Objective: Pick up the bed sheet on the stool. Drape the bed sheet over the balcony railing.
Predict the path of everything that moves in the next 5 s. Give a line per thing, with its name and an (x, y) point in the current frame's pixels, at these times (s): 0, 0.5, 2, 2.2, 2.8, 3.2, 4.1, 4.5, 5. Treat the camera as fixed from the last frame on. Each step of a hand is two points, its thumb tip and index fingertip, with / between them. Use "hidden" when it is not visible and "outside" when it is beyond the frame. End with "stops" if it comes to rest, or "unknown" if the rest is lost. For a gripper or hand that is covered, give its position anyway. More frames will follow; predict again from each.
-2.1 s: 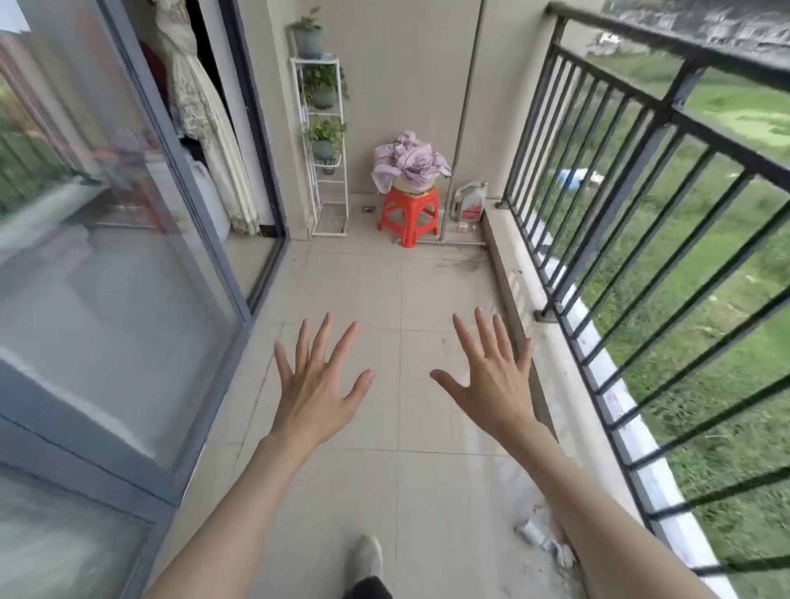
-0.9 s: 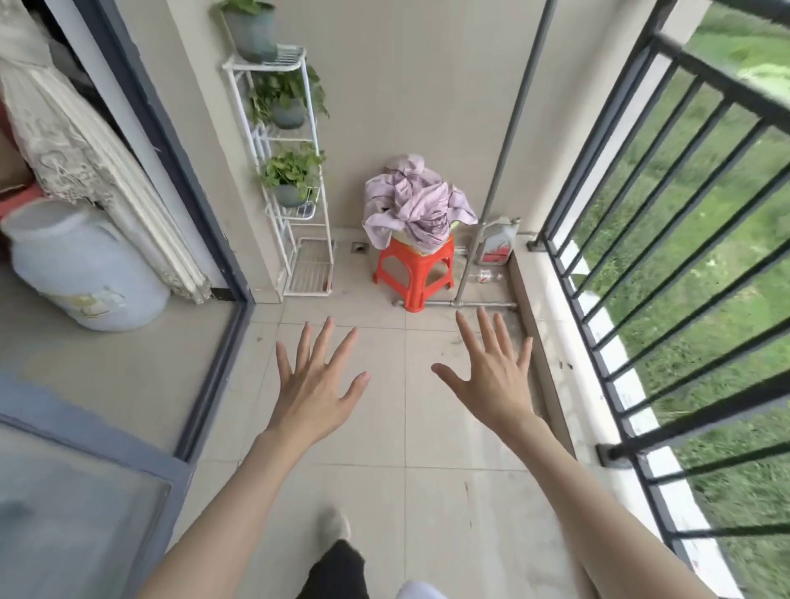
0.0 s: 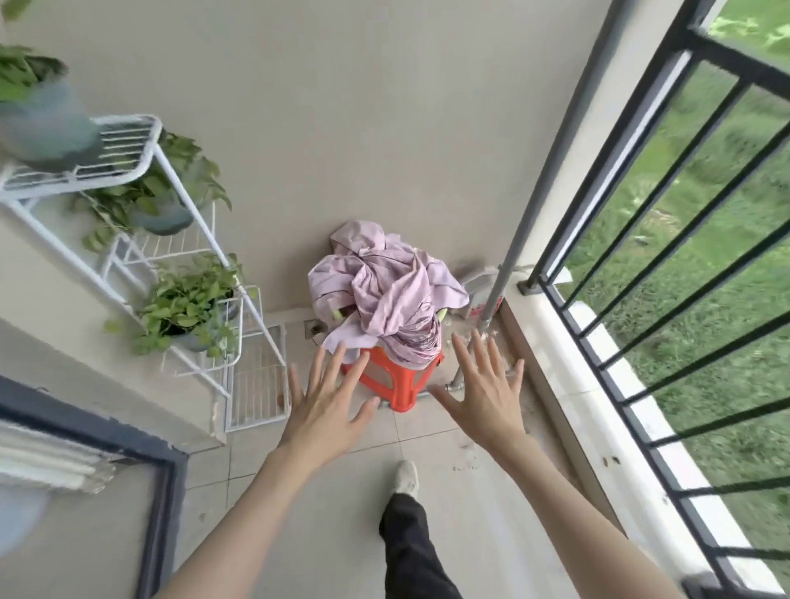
pink patterned bed sheet: (385, 293) (385, 293) (381, 178) (391, 82) outside outside (746, 15) (737, 44) outside
left hand: (374, 400)/(363, 345) (396, 304)/(387, 289) (388, 37)/(384, 49) outside outside outside outside outside outside
right hand: (431, 381)/(455, 327) (426, 310)/(444, 294) (395, 32)/(389, 48) outside outside outside outside outside outside

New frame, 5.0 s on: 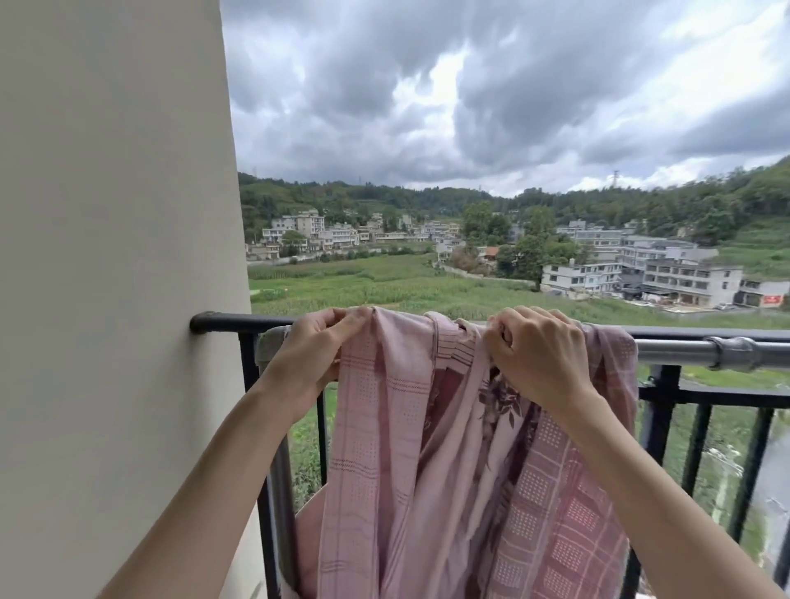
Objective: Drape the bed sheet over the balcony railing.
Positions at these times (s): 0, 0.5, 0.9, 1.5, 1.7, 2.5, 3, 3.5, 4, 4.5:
pink patterned bed sheet: (457, 463) (435, 459) (445, 464) (482, 466) (481, 474) (525, 484) (603, 488) (679, 485) (763, 490) outside
left hand: (372, 312)/(380, 323) (269, 297)/(274, 297) (268, 321)/(282, 333) (318, 335)/(320, 320) (445, 352)/(443, 324) (490, 337)/(452, 341) (587, 351)/(564, 336) (695, 320)/(735, 331) outside outside
right hand: (494, 321)/(504, 345) (378, 338)/(387, 330) (423, 339)/(442, 353) (463, 330)/(471, 343) (501, 346)/(500, 325) (690, 391)/(672, 394) (750, 316)/(732, 325) (725, 311)/(684, 323) (726, 316)/(712, 317) outside

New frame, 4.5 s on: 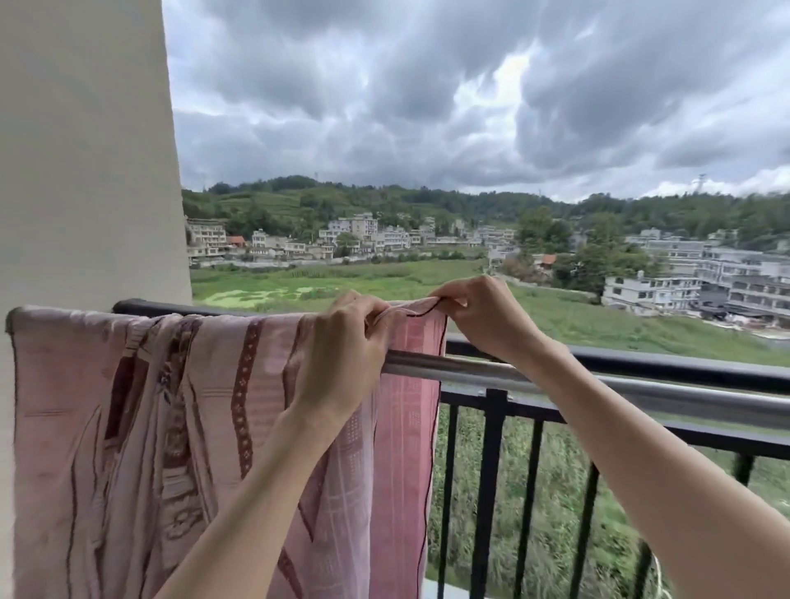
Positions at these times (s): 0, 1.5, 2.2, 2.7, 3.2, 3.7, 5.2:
pink patterned bed sheet: (216, 445) outside hidden hidden hidden hidden hidden
left hand: (404, 310)/(392, 301) outside unknown
right hand: (441, 296)/(425, 292) outside outside unknown

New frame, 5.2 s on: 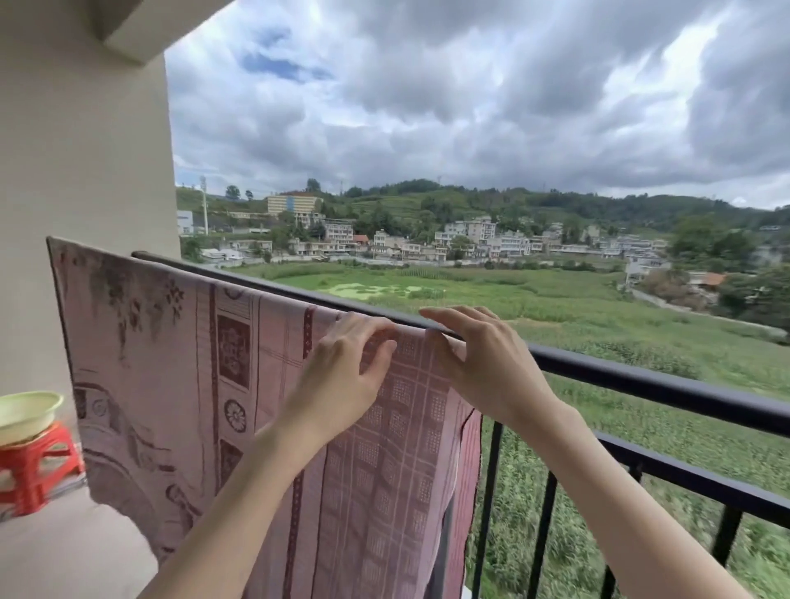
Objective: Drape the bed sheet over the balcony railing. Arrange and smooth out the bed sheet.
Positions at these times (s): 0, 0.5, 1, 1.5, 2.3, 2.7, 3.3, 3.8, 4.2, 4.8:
pink patterned bed sheet: (247, 414) (275, 385) (275, 385) (275, 385) (275, 385) (275, 385) (73, 271) (51, 263) (51, 260) (65, 274)
left hand: (398, 339)/(401, 317) (82, 344)/(73, 294) outside (2, 274)/(2, 249) outside (22, 258)/(28, 248) (49, 247)/(54, 247) (40, 229)/(46, 233) (46, 231)/(48, 232) (49, 264)/(54, 266)
right hand: (428, 327)/(417, 300) (92, 326)/(105, 269) (27, 297)/(42, 264) (25, 261)/(35, 236) (11, 248)/(20, 235) (44, 238)/(54, 229) (49, 236)/(60, 239) (48, 231)/(57, 237) (47, 229)/(57, 227) (52, 281)/(60, 271)

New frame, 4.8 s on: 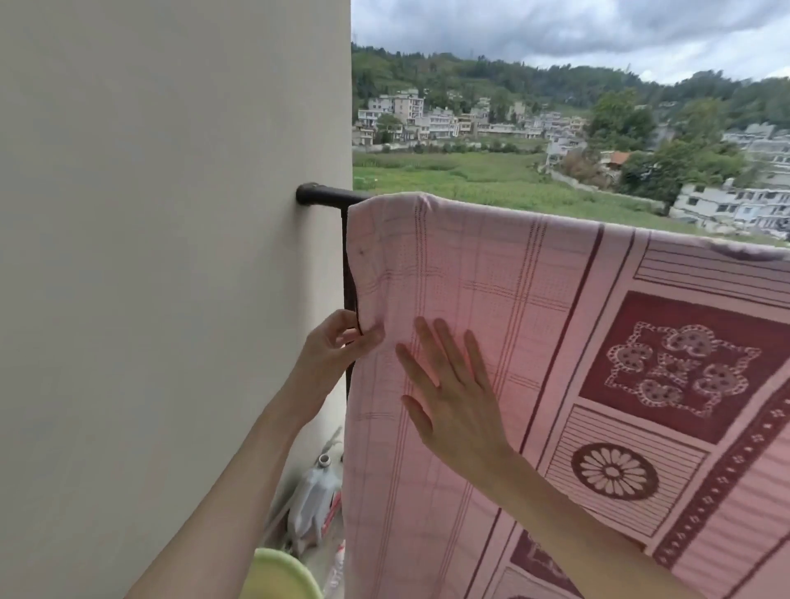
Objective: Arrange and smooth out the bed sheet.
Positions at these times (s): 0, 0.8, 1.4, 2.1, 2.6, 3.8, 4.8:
pink patterned bed sheet: (568, 395) (514, 489) (488, 580) (493, 573) (494, 587) outside outside
left hand: (385, 331)/(376, 329) outside outside outside outside outside outside
right hand: (406, 395)/(404, 345) outside/(443, 583) outside outside outside outside outside

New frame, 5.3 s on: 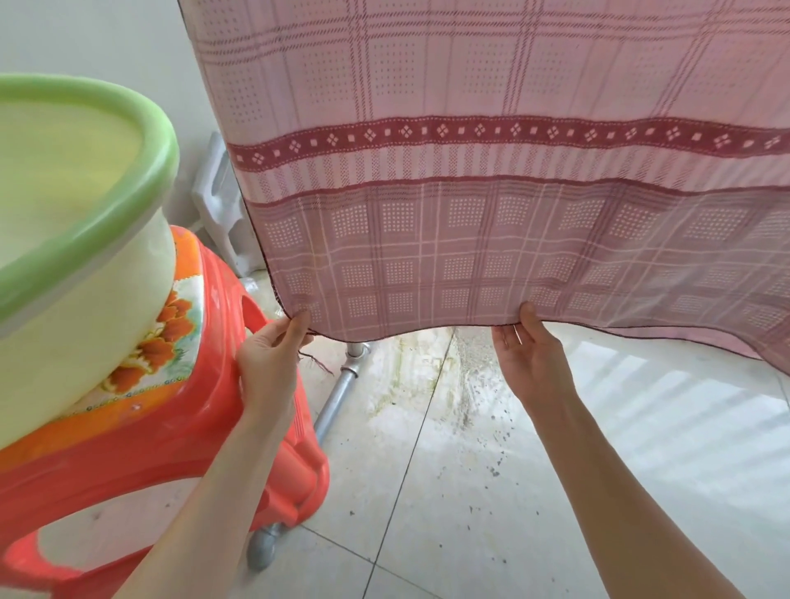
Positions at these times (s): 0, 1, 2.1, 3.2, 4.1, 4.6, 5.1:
pink patterned bed sheet: (506, 167) (541, 166) (696, 161) outside outside outside outside
left hand: (303, 312)/(311, 312) (416, 336)/(412, 330) (449, 307)/(451, 299) (756, 360)/(770, 369) (671, 340)/(679, 335) (681, 332)/(685, 328) outside
right hand: (517, 304)/(515, 296) (507, 335)/(505, 326) (775, 382)/(773, 368) (787, 398)/(787, 393) outside outside outside

